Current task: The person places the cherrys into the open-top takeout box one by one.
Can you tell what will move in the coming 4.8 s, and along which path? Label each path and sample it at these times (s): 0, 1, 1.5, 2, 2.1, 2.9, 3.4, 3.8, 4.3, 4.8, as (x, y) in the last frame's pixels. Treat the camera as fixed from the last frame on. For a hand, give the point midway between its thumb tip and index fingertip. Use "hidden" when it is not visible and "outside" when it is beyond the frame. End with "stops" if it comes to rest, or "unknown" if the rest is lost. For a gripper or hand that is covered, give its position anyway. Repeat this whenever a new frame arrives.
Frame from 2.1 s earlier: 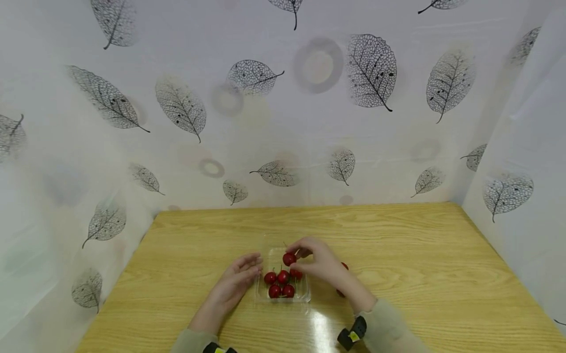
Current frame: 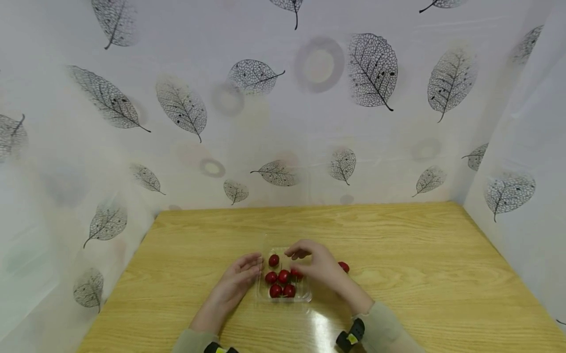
right hand: (287, 261) (313, 252) (327, 251) (337, 254) (339, 255) (341, 264) stops

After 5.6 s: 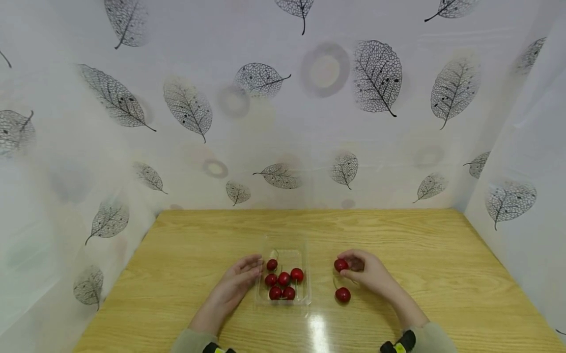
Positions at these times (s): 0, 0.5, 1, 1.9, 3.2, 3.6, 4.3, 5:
red cherry: (341, 265) (335, 257) (325, 254) (300, 254) (286, 264) (285, 266) (289, 262) (293, 254)
right hand: (339, 266) (332, 259) (322, 254) (299, 255) (285, 265) (284, 268) (286, 264) (291, 258)

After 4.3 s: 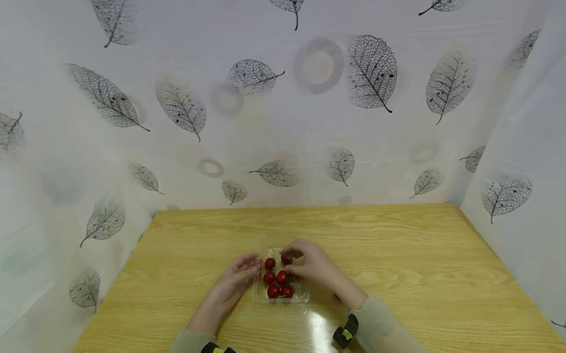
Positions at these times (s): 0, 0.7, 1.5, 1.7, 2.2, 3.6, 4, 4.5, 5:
right hand: (283, 262) (288, 256) (311, 255) (318, 257) (329, 263) (340, 286) stops

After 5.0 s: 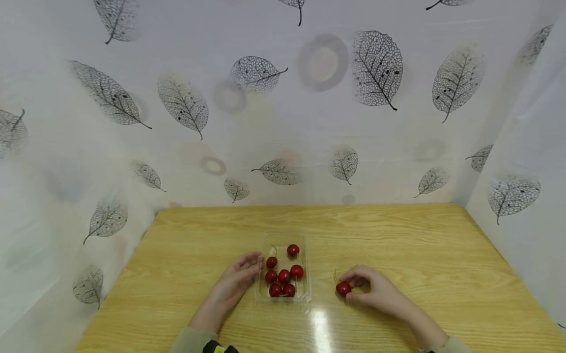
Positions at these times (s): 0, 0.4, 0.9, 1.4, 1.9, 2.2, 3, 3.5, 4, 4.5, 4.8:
red cherry: (343, 288) (344, 286) (341, 275) (330, 260) (317, 254) (310, 253) (290, 253) (283, 258) (282, 262) stops
right hand: (342, 290) (342, 286) (338, 276) (330, 261) (317, 254) (310, 254) (290, 254) (282, 259) (281, 265) stops

